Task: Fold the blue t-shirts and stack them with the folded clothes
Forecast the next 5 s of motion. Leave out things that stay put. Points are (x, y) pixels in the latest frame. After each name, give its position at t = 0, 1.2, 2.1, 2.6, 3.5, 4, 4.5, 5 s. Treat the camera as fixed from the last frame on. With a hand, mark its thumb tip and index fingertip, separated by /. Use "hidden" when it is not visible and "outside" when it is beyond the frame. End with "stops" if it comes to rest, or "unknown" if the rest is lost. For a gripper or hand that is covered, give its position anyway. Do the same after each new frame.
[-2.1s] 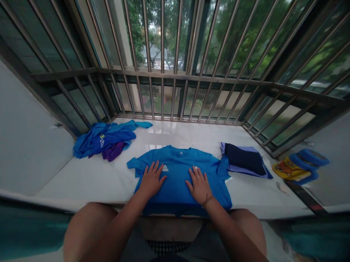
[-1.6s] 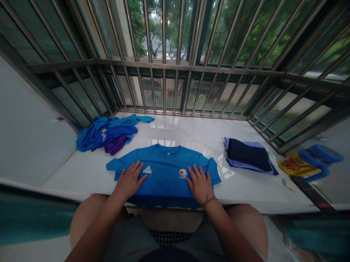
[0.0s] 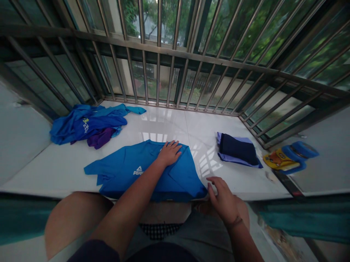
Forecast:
bright blue PEAK t-shirt: (160, 182) (164, 180) (154, 175) (158, 175) (165, 175) (165, 166) (172, 169) (177, 170)
left hand: (181, 152)/(182, 146) (189, 153)/(194, 151) (194, 162)/(195, 154) (141, 160)/(143, 155) (149, 139)/(148, 139) (130, 140)/(124, 140) (128, 145)/(126, 148) (140, 166)/(143, 158)
right hand: (209, 184)/(206, 179) (205, 187)/(201, 184) (191, 184)/(192, 171) (180, 179)/(181, 169) (195, 143)/(199, 144) (181, 144)/(185, 138) (148, 170)/(151, 158) (157, 162)/(155, 154)

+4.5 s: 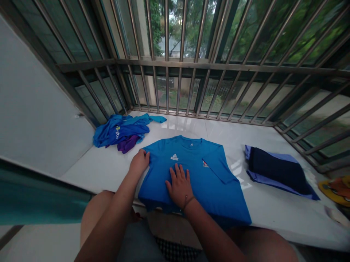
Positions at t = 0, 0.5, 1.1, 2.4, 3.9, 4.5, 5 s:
left hand: (149, 153)/(148, 155) (159, 174)/(162, 167) (150, 168)/(158, 163) (154, 164)/(156, 163) (170, 153)/(174, 148) (169, 146)/(169, 145) (162, 142)/(166, 142)
right hand: (166, 180)/(169, 168) (176, 173)/(173, 164) (169, 157)/(170, 159) (171, 135)/(170, 133) (207, 173)/(206, 167) (210, 175)/(210, 173) (178, 156)/(182, 154)

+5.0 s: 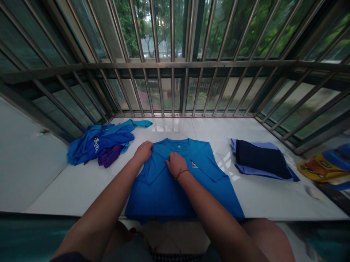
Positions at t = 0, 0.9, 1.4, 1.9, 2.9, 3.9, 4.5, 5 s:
left hand: (149, 148)/(153, 148) (162, 142)/(160, 140) (165, 139)/(163, 140) (154, 148)/(153, 145) (142, 177)/(142, 177) (150, 156)/(148, 155) (153, 143)/(148, 142) (138, 176)/(138, 174)
right hand: (167, 160)/(170, 158) (193, 140)/(194, 138) (193, 143)/(194, 141) (204, 146)/(203, 144) (219, 178)/(212, 176) (211, 153)/(212, 154) (210, 143)/(209, 143) (220, 179)/(217, 177)

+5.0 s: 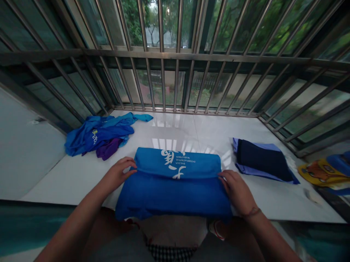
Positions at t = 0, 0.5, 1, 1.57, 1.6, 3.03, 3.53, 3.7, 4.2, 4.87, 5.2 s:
bright blue PEAK t-shirt: (175, 182) (176, 183) (176, 184) (175, 182) (176, 183) (181, 191) (178, 172) (178, 172) (177, 172) (190, 173) (167, 174)
left hand: (137, 170)/(137, 169) (152, 168)/(154, 160) (146, 158)/(141, 150) (130, 213)/(124, 197) (130, 217)/(125, 198) unknown
right hand: (220, 178)/(217, 176) (206, 181)/(207, 168) (222, 163)/(224, 157) (218, 226)/(226, 221) (216, 227)/(225, 219) (254, 218)/(247, 212) (218, 166)/(222, 165) (219, 165)/(222, 169) (224, 164)/(226, 166) (231, 160)/(236, 161) (177, 151)/(175, 149)

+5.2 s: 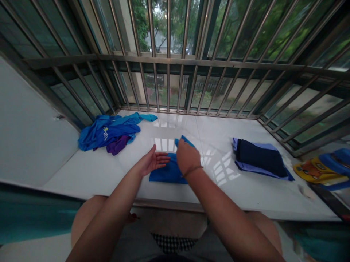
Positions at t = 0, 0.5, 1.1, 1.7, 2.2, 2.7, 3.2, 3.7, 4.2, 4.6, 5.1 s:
bright blue PEAK t-shirt: (172, 167) (173, 166) (172, 166) (202, 161) (258, 148) (262, 153) (266, 157) stops
royal blue Yantai Marathon t-shirt: (109, 133) (109, 133) (109, 133) (109, 133) (109, 133) (109, 133) (109, 133) (113, 133) (185, 209) (214, 206) (177, 208)
left hand: (157, 144)/(165, 156) (159, 151)/(158, 154) (159, 165)/(158, 156) (163, 175)/(161, 165) (163, 175)/(160, 165) (163, 175)/(161, 165) (137, 148)/(134, 143) (118, 130)/(118, 133) (170, 187)/(166, 189) (140, 170)/(143, 167) (112, 162)/(116, 157)
right hand: (181, 147)/(179, 146) (150, 177)/(146, 172) (185, 169)/(192, 167) (216, 152)/(216, 153) (271, 142)/(269, 142) unknown

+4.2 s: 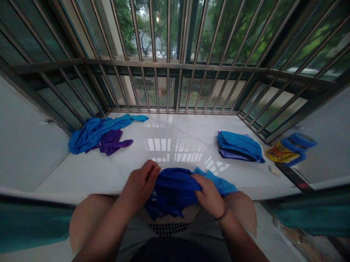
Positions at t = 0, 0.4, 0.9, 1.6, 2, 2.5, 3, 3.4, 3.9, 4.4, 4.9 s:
royal blue Yantai Marathon t-shirt: (175, 191) (196, 183) (166, 186) (178, 165) (173, 177) (172, 177) (169, 177) (172, 179) (171, 178) (171, 177) (172, 172)
left hand: (160, 172)/(157, 175) (134, 164)/(137, 162) (109, 154)/(111, 154) (155, 167)/(156, 159) (148, 189)/(145, 191) (149, 170)/(146, 160) (152, 160)/(149, 150) (181, 161)/(179, 151) (179, 160)/(179, 150) (179, 159)/(179, 149) (177, 151)/(177, 143)
right hand: (196, 189)/(186, 180) (233, 161)/(230, 164) (224, 153)/(222, 155) (196, 160)/(197, 153) (194, 187)/(193, 178) (210, 164)/(214, 160) (189, 159)/(192, 152) (190, 155)/(192, 148) (213, 167)/(215, 170) (214, 170)/(215, 170) (212, 153)/(212, 156)

